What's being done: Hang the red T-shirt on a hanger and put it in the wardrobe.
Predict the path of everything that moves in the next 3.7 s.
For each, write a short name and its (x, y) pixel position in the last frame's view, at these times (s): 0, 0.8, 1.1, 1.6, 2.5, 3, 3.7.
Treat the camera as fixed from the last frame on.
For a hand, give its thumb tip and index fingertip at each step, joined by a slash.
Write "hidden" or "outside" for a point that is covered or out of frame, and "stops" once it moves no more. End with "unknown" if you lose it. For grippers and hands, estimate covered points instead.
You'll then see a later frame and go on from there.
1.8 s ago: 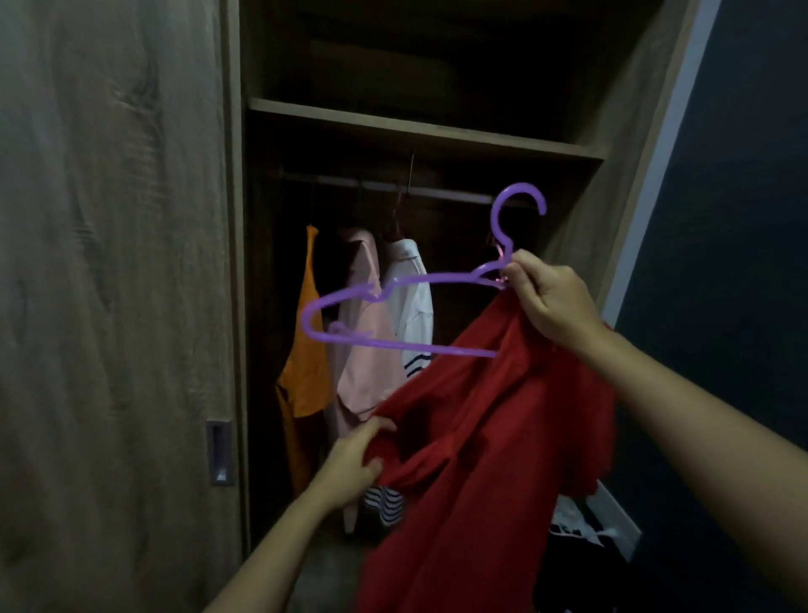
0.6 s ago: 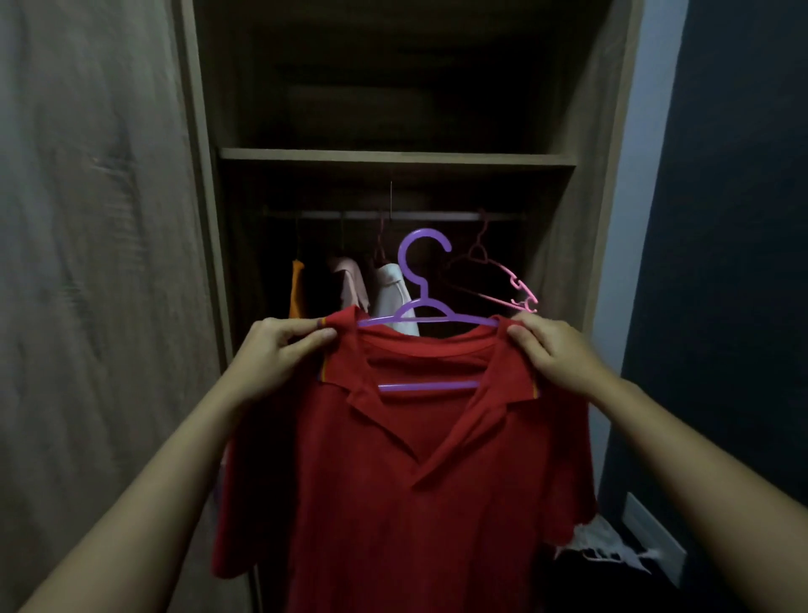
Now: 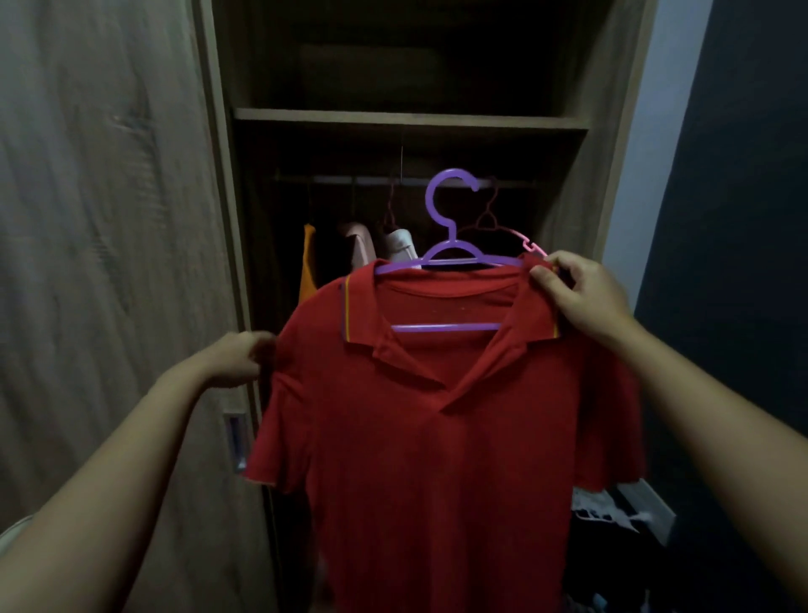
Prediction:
red polo shirt with yellow collar trim: (442, 442) (435, 450) (480, 398) (473, 322) (452, 308) (438, 331) (438, 331)
purple plastic hanger: (452, 260) (481, 255) (477, 258) (465, 214) (440, 194) hidden hidden
red polo shirt with deer logo: hidden hidden hidden hidden hidden (77, 550) outside
left hand: (283, 361)/(298, 334) (455, 306)/(433, 350) (408, 279)/(403, 272) (409, 266)/(400, 235) (419, 247)/(399, 217) (247, 359)/(225, 345) outside
right hand: (529, 269)/(533, 275) (447, 251)/(449, 275) (470, 280)/(468, 278) (467, 223)/(460, 219) (439, 216)/(441, 211) (298, 318)/(285, 311) outside

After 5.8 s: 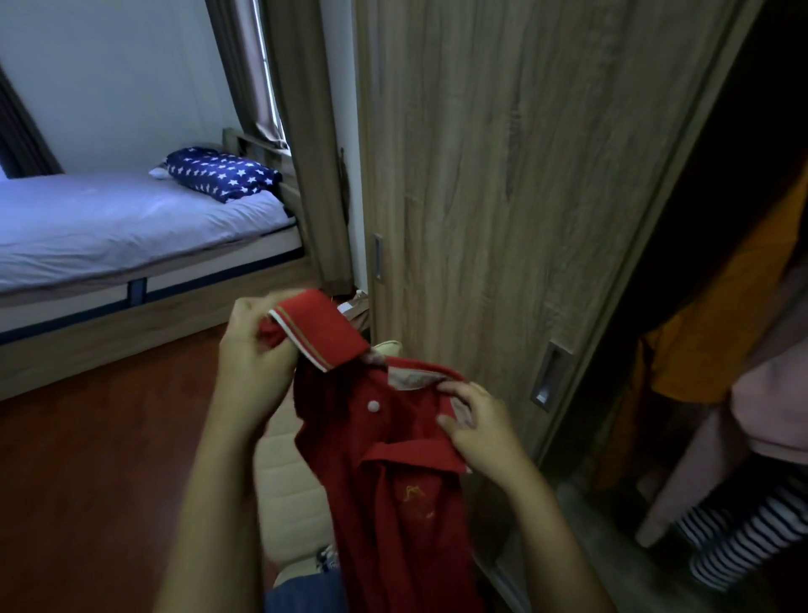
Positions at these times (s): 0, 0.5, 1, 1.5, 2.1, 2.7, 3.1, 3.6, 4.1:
red polo shirt with deer logo: (398, 487) (405, 468) (460, 440) outside hidden hidden hidden outside outside
left hand: (318, 344)/(328, 303) (338, 367)/(360, 353) (426, 292)/(434, 266) (628, 254)/(662, 239) unknown
right hand: (449, 406)/(440, 385) (524, 344)/(494, 334) (622, 313)/(599, 301) outside unknown

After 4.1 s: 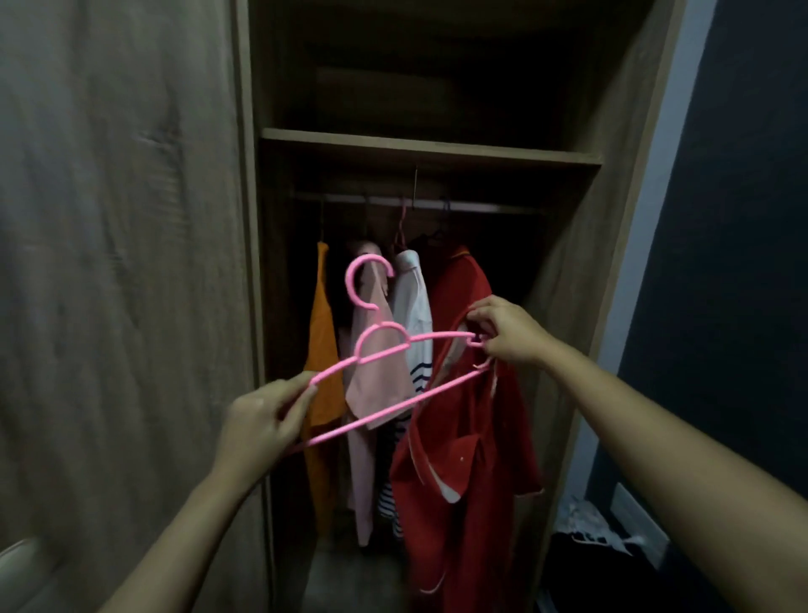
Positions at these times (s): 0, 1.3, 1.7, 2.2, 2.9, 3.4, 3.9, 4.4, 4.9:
red polo shirt with deer logo: (467, 468) (457, 473) (443, 471) (435, 476) (383, 446) (403, 464) (425, 470) (442, 478) (466, 456)
pink plastic hanger: (384, 350) (483, 331) (446, 313) (456, 315) (370, 262) (414, 284) (440, 260) (478, 292) (484, 303)
left hand: (317, 391)/(318, 377) (306, 390)/(338, 368) (380, 336)/(394, 322) (386, 332)/(370, 335) (295, 284)/(304, 282) (338, 296)/(343, 297) (317, 322)/(305, 285) (285, 293)/(301, 300) (444, 343)/(433, 340)
right hand: (486, 345)/(469, 322) (510, 310)/(511, 312) (469, 295)/(478, 306) (481, 288)/(474, 289) (551, 355)/(547, 345) (500, 303)/(496, 289) (513, 268)/(525, 262) (540, 307)/(545, 295) (495, 285)/(486, 306)

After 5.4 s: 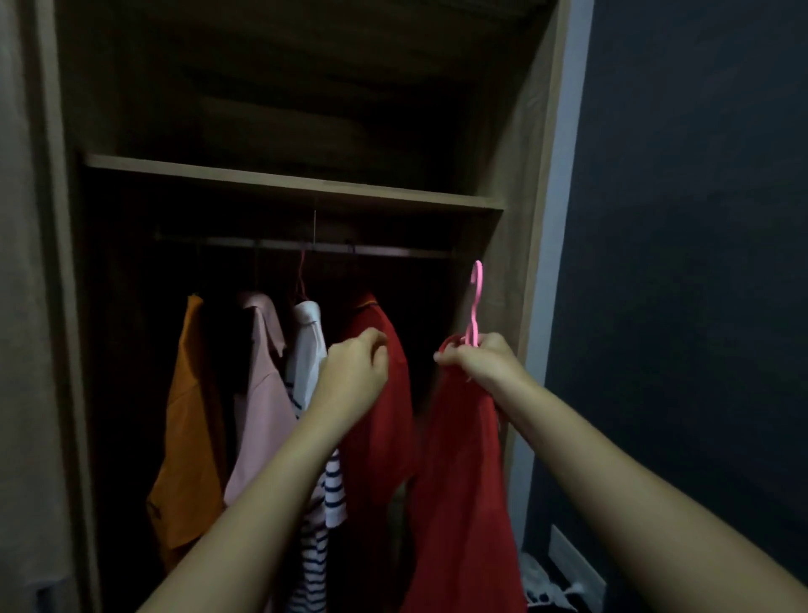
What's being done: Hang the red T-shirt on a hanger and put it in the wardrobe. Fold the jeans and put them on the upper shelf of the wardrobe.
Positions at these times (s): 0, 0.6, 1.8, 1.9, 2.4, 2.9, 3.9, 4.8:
red polo shirt with deer logo: (461, 499) (441, 399) (447, 366) (447, 366) hidden hidden hidden hidden
pink plastic hanger: (472, 341) (435, 301) (414, 282) (414, 282) hidden hidden hidden hidden
left hand: (382, 342)/(383, 340) (356, 332)/(350, 298) (333, 369)/(321, 349) (290, 428)/(272, 407) outside unknown
right hand: (429, 358)/(442, 360) (438, 309)/(438, 305) (387, 314)/(378, 300) (345, 360)/(334, 346) outside unknown

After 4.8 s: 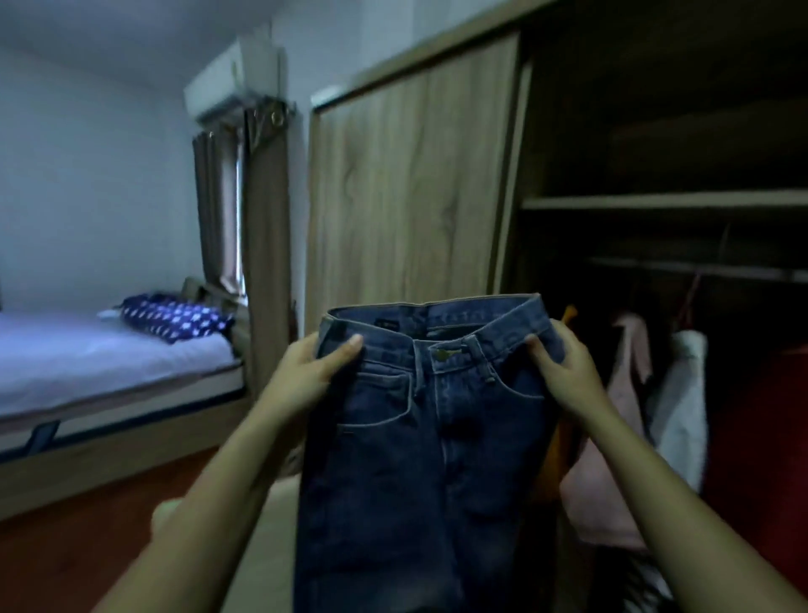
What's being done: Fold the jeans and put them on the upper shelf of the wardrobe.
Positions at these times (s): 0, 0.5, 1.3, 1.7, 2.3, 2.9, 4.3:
blue jeans: (423, 461) (433, 412) (449, 369) (443, 370) (414, 377) (413, 463) (403, 414)
left hand: (362, 338)/(367, 338) (352, 242)/(364, 262) (430, 219)/(431, 211) (430, 180)/(416, 185) (381, 131)/(367, 155) (353, 342)/(358, 352) (338, 262)/(327, 221)
right hand: (524, 328)/(520, 322) (562, 271)/(547, 279) (512, 244)/(524, 226) (503, 312)/(529, 262) (485, 348)/(475, 336) (464, 384)/(462, 377) (478, 412)/(473, 376)

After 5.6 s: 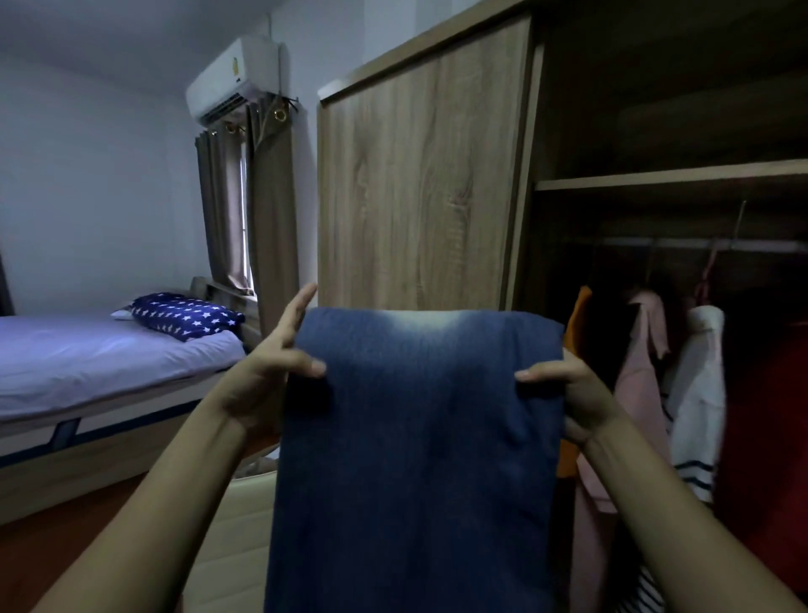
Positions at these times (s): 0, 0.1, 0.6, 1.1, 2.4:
blue jeans: (417, 455) (416, 452) (451, 445) (431, 441) (451, 485)
left hand: (331, 379)/(334, 293) (332, 386)/(341, 288) (357, 378)/(350, 280) (372, 301)/(360, 293) (359, 346)/(370, 352)
right hand: (514, 383)/(492, 343) (526, 374)/(496, 339) (551, 316)/(534, 310) (556, 317)/(536, 347) (525, 369)/(535, 343)

